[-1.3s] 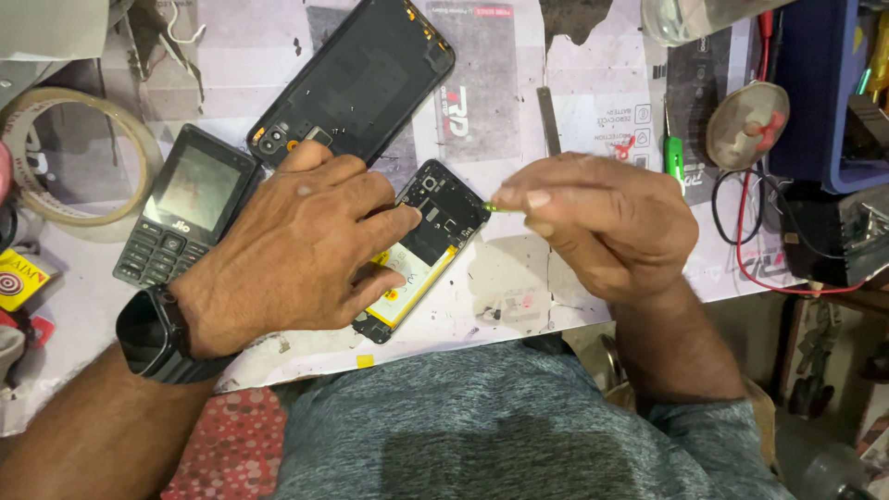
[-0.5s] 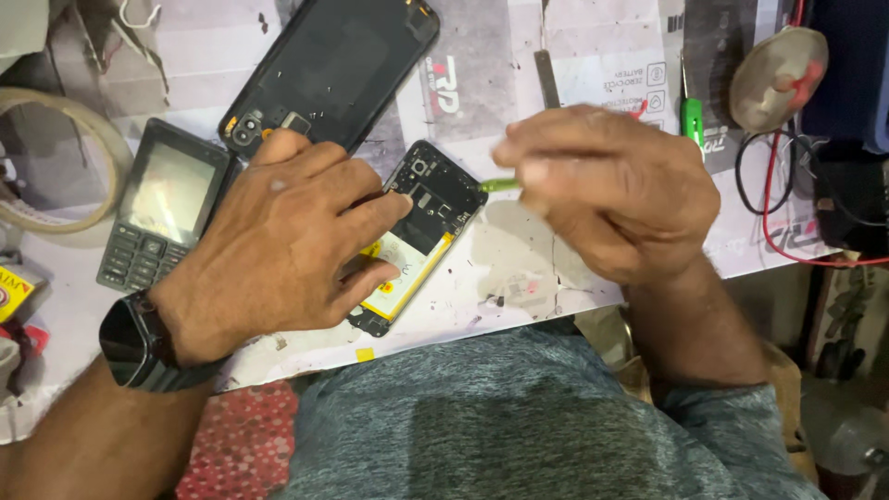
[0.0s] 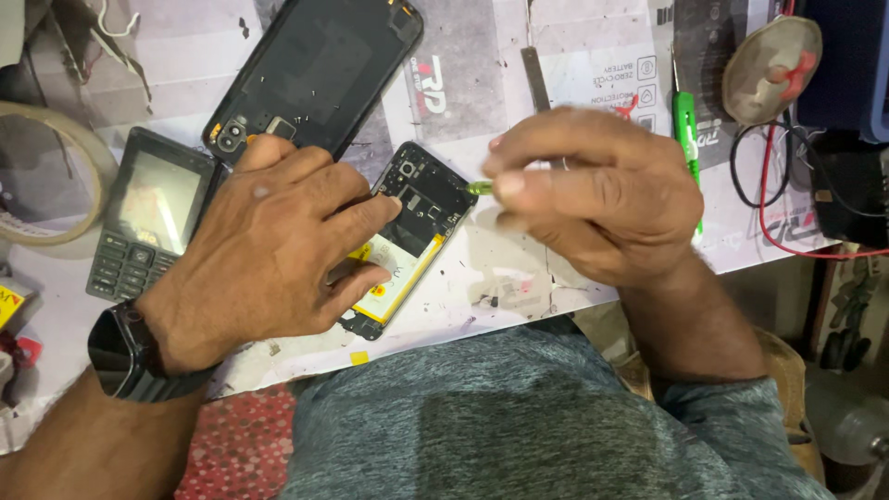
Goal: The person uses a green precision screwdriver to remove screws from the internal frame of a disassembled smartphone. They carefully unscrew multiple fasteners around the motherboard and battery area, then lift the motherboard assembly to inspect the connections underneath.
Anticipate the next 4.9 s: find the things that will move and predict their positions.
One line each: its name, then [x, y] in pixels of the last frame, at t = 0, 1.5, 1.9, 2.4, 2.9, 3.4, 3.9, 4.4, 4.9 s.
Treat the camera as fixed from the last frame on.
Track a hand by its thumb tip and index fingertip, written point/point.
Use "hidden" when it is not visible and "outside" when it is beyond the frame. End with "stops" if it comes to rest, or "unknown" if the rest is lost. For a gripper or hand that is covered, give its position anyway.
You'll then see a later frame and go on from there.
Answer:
green precision screwdriver: [485, 187] [502, 185] [503, 204] [491, 233] [540, 200] [455, 271] [445, 281] [512, 237] [508, 180]
opened smartphone with yellow-edged battery: [406, 240] [395, 255] [392, 258] [378, 270] [367, 261] [378, 265] [382, 259] [383, 255] [397, 270]
black motherboard cover plate: [428, 194] [428, 194] [428, 194] [428, 194] [428, 194] [428, 194] [414, 195] [430, 196] [422, 153]
left hand: [377, 279]/[386, 212] [372, 292]/[380, 221] [381, 282]/[380, 221] [403, 254]/[379, 225] [283, 138]/[277, 130] [362, 232]/[347, 180] [362, 280]/[333, 220] [361, 281]/[331, 218] [186, 185]/[141, 232]
right hand: [505, 207]/[504, 190] [506, 188]/[518, 150] [514, 198]/[531, 171] [498, 219]/[520, 202] [561, 195]/[607, 142] [412, 284]/[427, 236] [415, 247]/[417, 237] [454, 207]/[461, 210] [458, 165]/[467, 166]

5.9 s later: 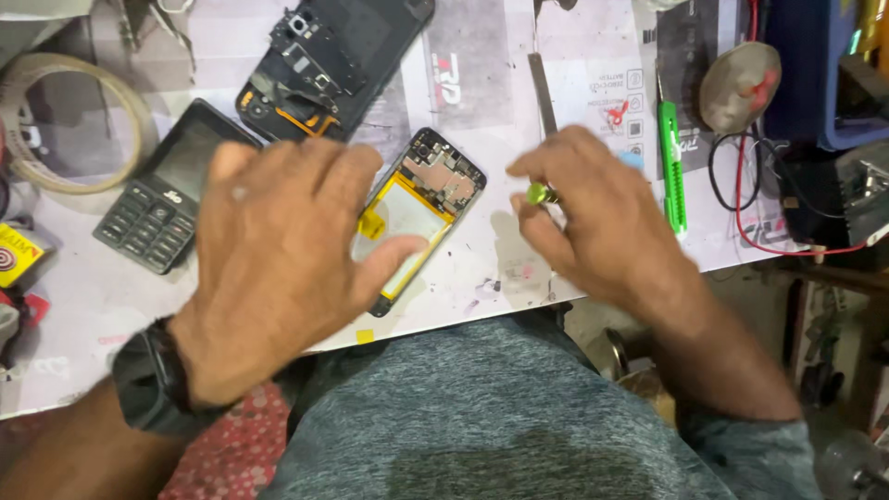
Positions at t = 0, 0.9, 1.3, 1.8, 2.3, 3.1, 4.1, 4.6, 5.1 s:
green precision screwdriver: [539, 194] [495, 221] [551, 207] [567, 199] [565, 192] [576, 177] [574, 187] stops
opened smartphone with yellow-edged battery: [417, 219] [422, 210] [437, 221] [441, 227] [438, 225] [437, 230] [430, 236] [430, 239] [429, 244]
left hand: [415, 243]/[371, 164] [434, 255]/[394, 188] [442, 237]/[416, 209] [450, 229]/[454, 194] [440, 216]/[443, 186] [440, 209]/[437, 155] [430, 217]/[434, 160] [433, 218]/[437, 159] [432, 226]/[439, 172]
right hand: [515, 193]/[518, 169] [469, 242]/[493, 175] [500, 231]/[519, 154] [496, 220]/[490, 171] [487, 216]/[486, 168] [496, 204]/[481, 152] [494, 215]/[479, 161] [496, 218]/[481, 165] [496, 223]/[480, 171]

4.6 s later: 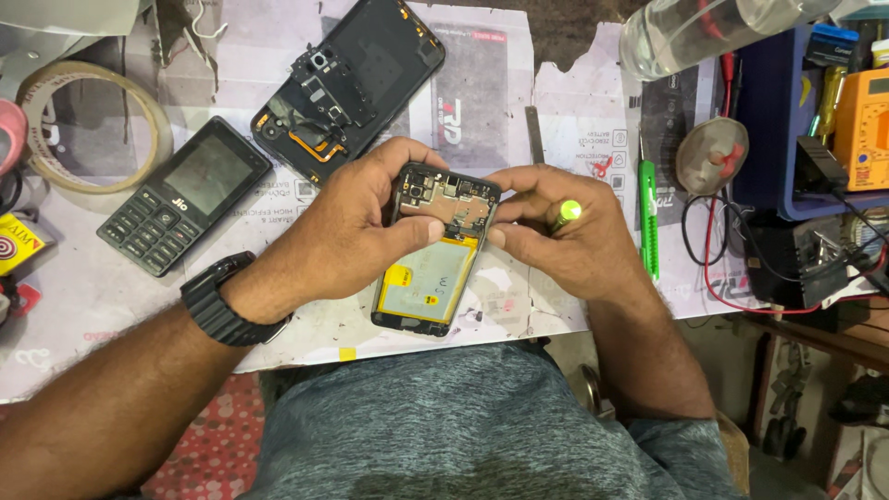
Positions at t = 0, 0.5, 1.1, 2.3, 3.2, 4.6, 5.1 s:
green precision screwdriver: [567, 212] [566, 216] [636, 234] hidden [623, 209] stops
opened smartphone with yellow-edged battery: [433, 250] [432, 255] [441, 242] [451, 235] [446, 239] [450, 236] [456, 242]
green utility knife: [649, 218] [649, 218] [649, 218] [649, 218] hidden [607, 272] [553, 241]
flat metal strip tool: [535, 136] [535, 136] [535, 136] [542, 167] [558, 163] stops
left hand: [439, 230]/[446, 177] [438, 237]/[446, 189] [432, 237]/[447, 139] [457, 293]/[443, 191] [442, 277]/[430, 185] [449, 274]/[436, 187] [453, 282]/[442, 193]
right hand: [496, 233]/[484, 185] [495, 238]/[483, 191] [635, 229]/[594, 224] [549, 221]/[562, 208] [582, 173]/[588, 143] [633, 282]/[606, 232] [560, 253]/[539, 228]

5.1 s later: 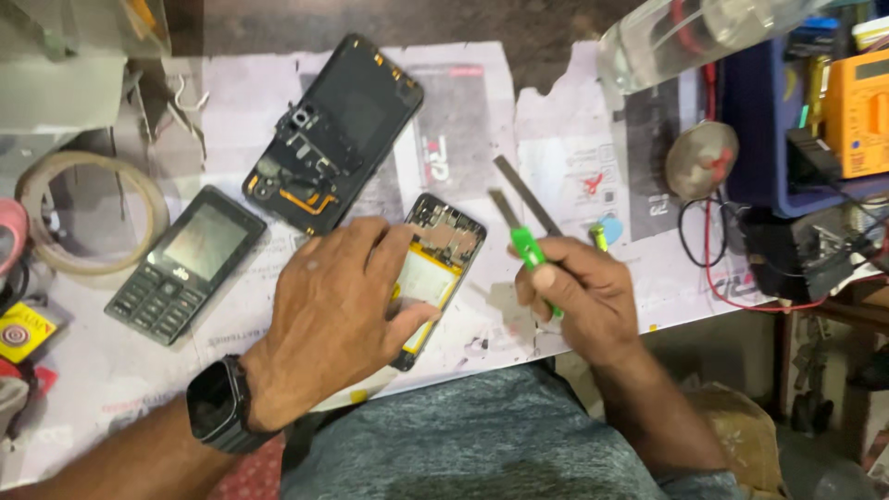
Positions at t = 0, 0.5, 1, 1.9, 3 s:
opened smartphone with yellow-edged battery: [432, 278] [428, 272] [434, 259] stops
green utility knife: [533, 261] [513, 260] [615, 281] [554, 271] [535, 305]
left hand: [434, 315]/[413, 232] [433, 311]/[408, 228] [428, 296]/[406, 222] [429, 302]/[406, 226] [430, 304]/[406, 228]
right hand: [540, 274]/[518, 251] [527, 290]/[508, 234] [566, 305]/[553, 250] [504, 268]/[501, 241] [489, 286]/[478, 272]

